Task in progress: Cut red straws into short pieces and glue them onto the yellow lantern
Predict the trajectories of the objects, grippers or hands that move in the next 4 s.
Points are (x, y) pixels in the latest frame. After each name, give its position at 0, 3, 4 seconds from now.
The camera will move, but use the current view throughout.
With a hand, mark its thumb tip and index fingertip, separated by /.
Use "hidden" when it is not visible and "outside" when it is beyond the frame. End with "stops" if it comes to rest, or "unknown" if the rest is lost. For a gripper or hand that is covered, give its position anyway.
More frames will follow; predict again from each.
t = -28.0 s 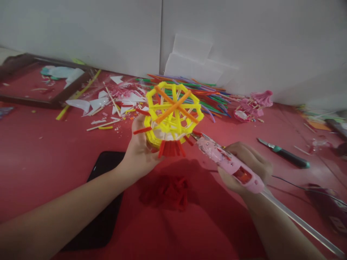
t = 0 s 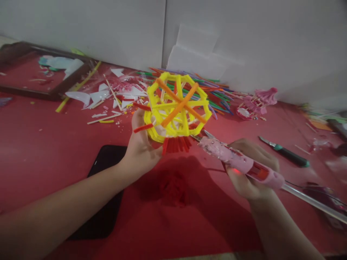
pink hot glue gun: (240, 161) (217, 150) (217, 150)
right hand: (228, 162)/(227, 162) (187, 169)/(183, 170) (207, 149)/(200, 147)

